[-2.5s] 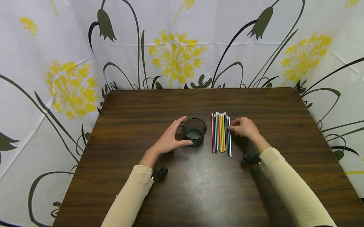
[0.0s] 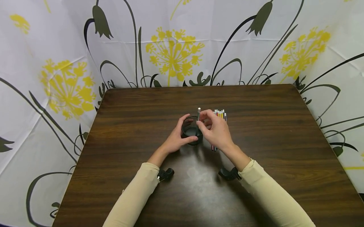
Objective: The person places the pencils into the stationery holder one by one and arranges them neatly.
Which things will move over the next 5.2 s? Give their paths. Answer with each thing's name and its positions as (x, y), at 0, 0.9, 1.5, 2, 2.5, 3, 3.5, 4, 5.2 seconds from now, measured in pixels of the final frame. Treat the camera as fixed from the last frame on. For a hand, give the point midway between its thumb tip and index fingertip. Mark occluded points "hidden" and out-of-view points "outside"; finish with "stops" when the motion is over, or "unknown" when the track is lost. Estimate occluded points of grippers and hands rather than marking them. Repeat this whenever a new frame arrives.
dark blue pencil: (226, 119) (226, 119) (226, 119) (226, 119) (226, 119) (226, 119) (230, 134) (231, 136) (222, 102)
right hand: (191, 119) (187, 118) (186, 114) (187, 113) (194, 107) (218, 116) (220, 123) (222, 124) (216, 91)

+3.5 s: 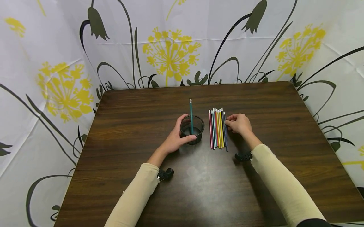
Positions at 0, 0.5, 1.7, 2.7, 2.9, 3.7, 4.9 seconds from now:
dark blue pencil: (226, 132) (227, 134) (217, 100) (198, 120) (197, 120) (195, 117) (194, 114)
right hand: (218, 121) (220, 123) (212, 90) (189, 116) (188, 116) (187, 112) (194, 106)

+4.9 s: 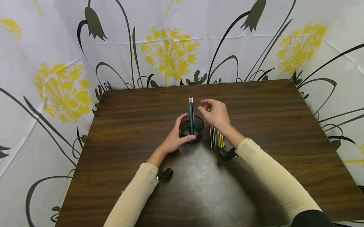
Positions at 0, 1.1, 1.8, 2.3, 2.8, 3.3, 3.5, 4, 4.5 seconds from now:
black pencil: hidden (224, 128) (227, 129) (221, 112) (201, 113) (193, 123) (191, 125) (191, 126) (190, 120)
right hand: (193, 106) (216, 118) (218, 118) (215, 100) (196, 106) (185, 118) (184, 121) (183, 122) (182, 117)

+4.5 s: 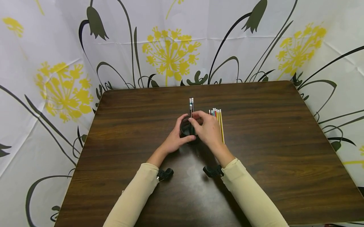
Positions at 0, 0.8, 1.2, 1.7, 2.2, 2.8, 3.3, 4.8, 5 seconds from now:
yellow pencil: (222, 128) (222, 128) (222, 128) (222, 128) (222, 128) (223, 129) (224, 130) (200, 114) (197, 118)
right hand: (183, 117) (183, 112) (183, 112) (183, 113) (199, 105) (215, 118) (216, 119) (194, 109) (191, 114)

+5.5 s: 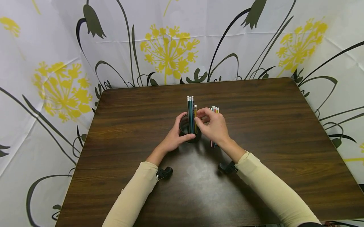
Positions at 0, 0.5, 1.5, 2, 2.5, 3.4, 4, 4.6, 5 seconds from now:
yellow pencil: (219, 129) (219, 129) (219, 129) (219, 129) (219, 129) (220, 127) (223, 131) (222, 115) (206, 104)
right hand: (189, 117) (189, 114) (188, 109) (188, 109) (200, 105) (212, 117) (215, 119) (215, 99) (200, 94)

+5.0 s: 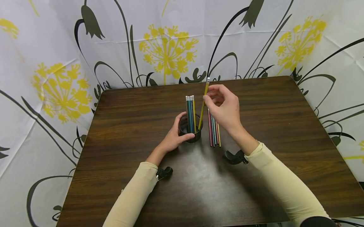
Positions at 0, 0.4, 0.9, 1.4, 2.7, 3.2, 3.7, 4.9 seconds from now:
yellow pencil: (204, 104) (192, 115) (189, 120) (189, 121) (187, 116) stops
right hand: (199, 94) (185, 107) (183, 115) (182, 117) (180, 110) (180, 109) (180, 109) (210, 115)

